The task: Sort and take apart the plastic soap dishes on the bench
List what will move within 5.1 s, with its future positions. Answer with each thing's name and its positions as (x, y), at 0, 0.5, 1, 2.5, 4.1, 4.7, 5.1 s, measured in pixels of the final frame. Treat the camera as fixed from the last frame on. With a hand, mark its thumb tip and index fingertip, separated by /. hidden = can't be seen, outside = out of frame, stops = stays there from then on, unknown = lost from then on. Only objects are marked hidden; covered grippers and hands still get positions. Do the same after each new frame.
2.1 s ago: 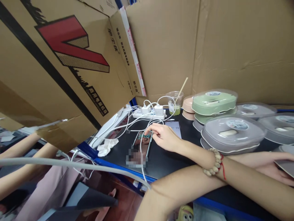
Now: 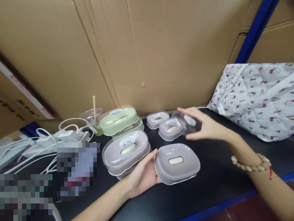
gray soap dish: (177, 164) (172, 167) (177, 163) (173, 123) hidden (228, 111) (228, 111)
clear lid with sticker: (187, 122) (173, 160) (177, 158) (172, 118) hidden (226, 107) (226, 107)
gray soap dish with slotted top: (126, 150) (126, 150) (126, 150) (126, 150) (225, 131) (222, 136) (215, 130)
clear lid with sticker: (126, 145) (126, 145) (126, 145) (126, 145) (237, 128) (225, 127) (220, 126)
gray lidded soap dish: (129, 169) (129, 169) (129, 169) (129, 169) (242, 153) (250, 157) (253, 153)
stack of green soap dishes: (121, 122) (121, 122) (121, 122) (128, 121) (188, 106) (191, 104) (191, 104)
pink soap dish: (119, 119) (119, 119) (119, 119) (119, 119) (119, 119) (122, 117) (146, 115)
pink soap dish: (121, 129) (121, 129) (121, 129) (121, 129) (121, 129) (129, 124) (149, 125)
clear lid with sticker: hidden hidden hidden hidden (122, 114) (126, 114) (150, 111)
left hand: (158, 150)/(173, 154) (162, 153)/(170, 151) (162, 157)/(166, 146) (108, 121)/(123, 123) (175, 108)/(171, 107) (132, 126)/(125, 115) (149, 126)/(148, 112)
right hand: (185, 137)/(178, 111) (182, 182)/(156, 146) (181, 155)/(165, 135) (170, 132)/(169, 115) (218, 100)/(210, 105) (197, 114)/(194, 117) (180, 128)/(179, 127)

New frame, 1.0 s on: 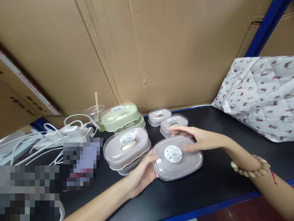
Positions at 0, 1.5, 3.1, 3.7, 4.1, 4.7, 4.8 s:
gray soap dish: (177, 161) (172, 120) hidden (221, 109) stops
clear lid with sticker: (177, 156) (172, 116) hidden (222, 105) stops
gray soap dish with slotted top: (127, 147) (127, 147) (228, 131) (225, 136) (218, 129) (213, 128) (213, 128)
clear lid with sticker: (127, 142) (127, 142) (239, 126) (231, 126) (227, 126) (229, 131) (229, 132)
gray lidded soap dish: (130, 166) (130, 166) (232, 150) (232, 151) (231, 144) stops
stack of green soap dishes: (122, 118) (129, 118) (191, 104) (194, 102) stops
pink soap dish: (121, 116) (121, 116) (121, 116) (124, 114) (148, 113) (169, 109) (170, 110)
pink soap dish: (123, 126) (123, 126) (123, 126) (131, 122) (151, 122) (171, 119) (173, 120)
clear lid with sticker: hidden hidden (123, 112) (128, 111) (151, 109) (171, 105) (173, 105)
left hand: (162, 155)/(167, 143) (109, 117)/(124, 120) (177, 105)/(173, 105) (133, 124)/(126, 112) (150, 124)/(150, 109) (173, 116)/(167, 104) (176, 111)/(170, 100)
right hand: (181, 153)/(165, 133) (171, 130)/(170, 112) (223, 98)/(214, 102) (199, 112)/(196, 115) (181, 126)/(181, 125) (190, 120)/(191, 122) (192, 119)/(193, 121)

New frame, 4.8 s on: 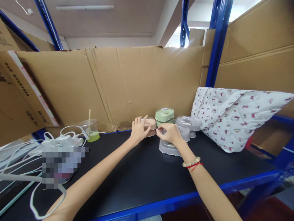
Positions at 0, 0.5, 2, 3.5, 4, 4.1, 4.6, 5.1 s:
gray soap dish with slotted top: (173, 139) (173, 147) (136, 148) (111, 149) (110, 148) (110, 147) (112, 140) (104, 138)
clear lid with sticker: (173, 139) (172, 143) (135, 144) (113, 132) stops
pink soap dish: (149, 124) (145, 124) (145, 124) hidden hidden hidden (152, 134) (152, 134)
pink soap dish: (151, 133) (145, 133) hidden hidden hidden hidden (141, 148) (141, 148)
clear lid with sticker: (150, 120) (138, 124) stops
left hand: (149, 125)/(147, 116) (163, 155)/(167, 148) (124, 135)/(135, 138) (100, 140)/(104, 142) (99, 141)/(102, 142) (100, 141)/(103, 143) (97, 135)/(108, 134) (89, 132)/(102, 132)
right hand: (157, 130)/(158, 133) (166, 124)/(169, 122) (138, 158)/(135, 133) unknown

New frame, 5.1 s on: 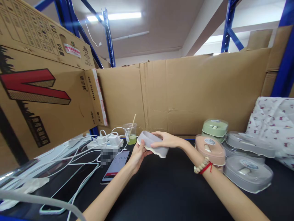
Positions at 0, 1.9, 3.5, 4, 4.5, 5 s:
gray soap dish with slotted top: (153, 144) (161, 149) (164, 147) stops
clear lid with sticker: (161, 139) (161, 139) (182, 146) (178, 148) hidden hidden
pink soap dish: (210, 149) (210, 149) (206, 150) (196, 139) (156, 141) (152, 144)
clear lid with sticker: (210, 144) (210, 144) (206, 145) (196, 135) (160, 137) (177, 135)
left hand: (146, 136)/(148, 137) (152, 153)/(151, 146) (191, 168)/(191, 155) (179, 155)/(181, 147) (152, 136)/(157, 133) (143, 138)/(152, 136)
right hand: (150, 145)/(148, 136) (158, 146)/(164, 143) (188, 144)/(198, 133) (186, 142)/(195, 126) (156, 145)/(160, 130) (170, 140)/(175, 131)

